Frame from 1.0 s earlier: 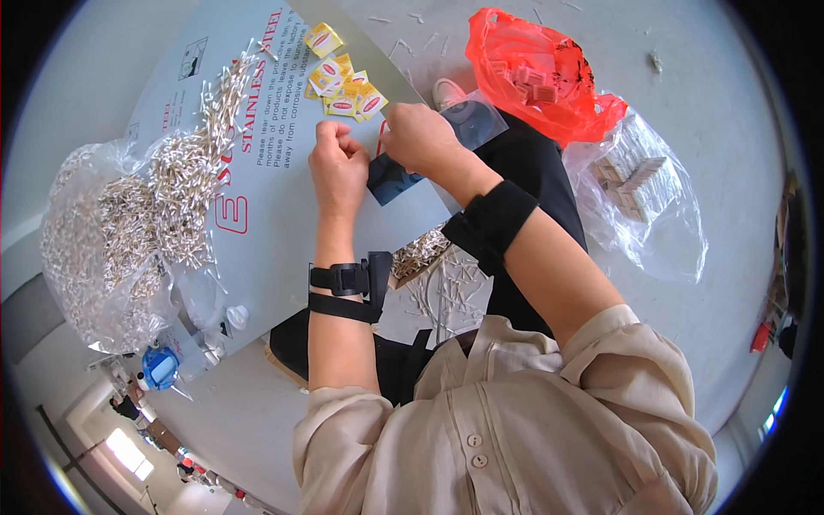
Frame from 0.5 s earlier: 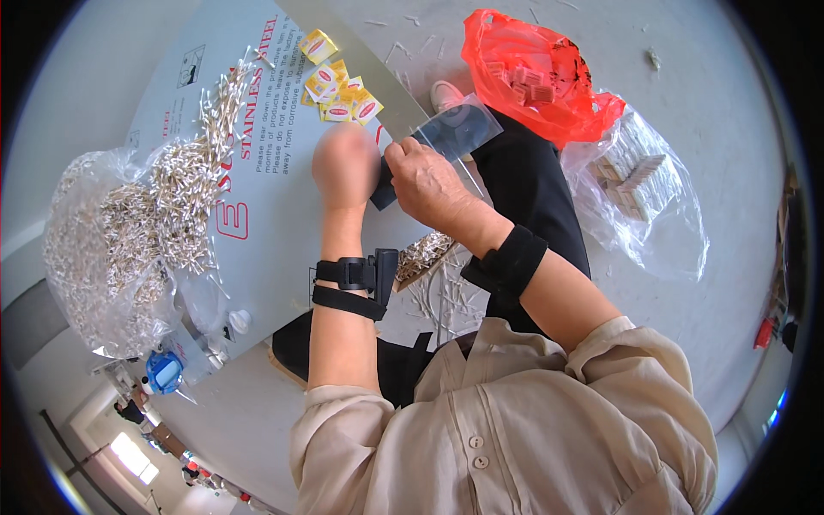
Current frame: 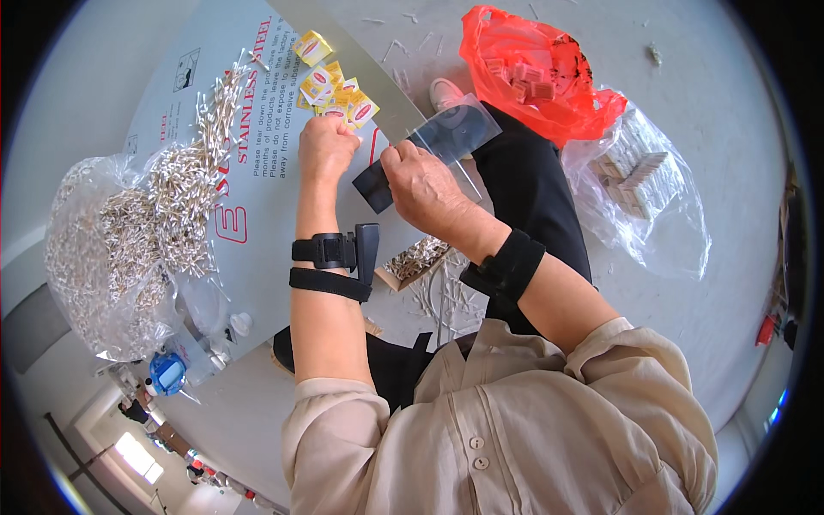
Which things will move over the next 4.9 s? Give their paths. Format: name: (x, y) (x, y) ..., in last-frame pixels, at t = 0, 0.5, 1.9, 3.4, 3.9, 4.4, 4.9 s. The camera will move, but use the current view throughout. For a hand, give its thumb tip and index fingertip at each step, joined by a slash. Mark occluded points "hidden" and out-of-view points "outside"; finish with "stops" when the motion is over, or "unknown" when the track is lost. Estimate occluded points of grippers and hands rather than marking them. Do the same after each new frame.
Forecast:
left hand: (356, 140)/(350, 141) (362, 140)/(351, 141) (351, 148)/(345, 148) (359, 144)/(354, 144) (360, 159)/(355, 158) (360, 159)/(354, 150) (359, 159)/(357, 152)
right hand: (404, 180)/(395, 165) (400, 177)/(396, 163) (392, 134)/(397, 146) (388, 148)/(392, 139) (387, 146)/(389, 139) (388, 144)/(389, 140) (389, 139)/(389, 137)

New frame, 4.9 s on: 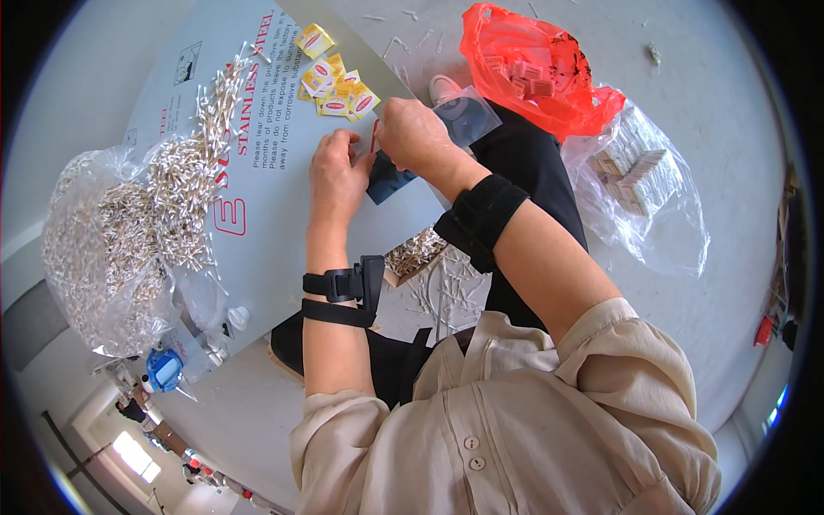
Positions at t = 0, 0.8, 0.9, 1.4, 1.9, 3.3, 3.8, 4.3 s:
small thin blade: hidden (364, 172) (364, 174) hidden hidden hidden hidden (327, 304)
left hand: (358, 151)/(356, 144) (359, 175)/(360, 174) (358, 178)/(361, 176) (376, 185)/(375, 182) (382, 190)/(382, 185) (397, 210)/(393, 212) (443, 318)/(438, 319) (326, 315)/(321, 315)
right hand: (389, 132)/(389, 130) (385, 139)/(387, 135) (382, 150)/(385, 145) (367, 165)/(374, 138) (377, 157)/(376, 140) (365, 167)/(379, 138) (363, 165)/(378, 136) (365, 159)/(384, 130)

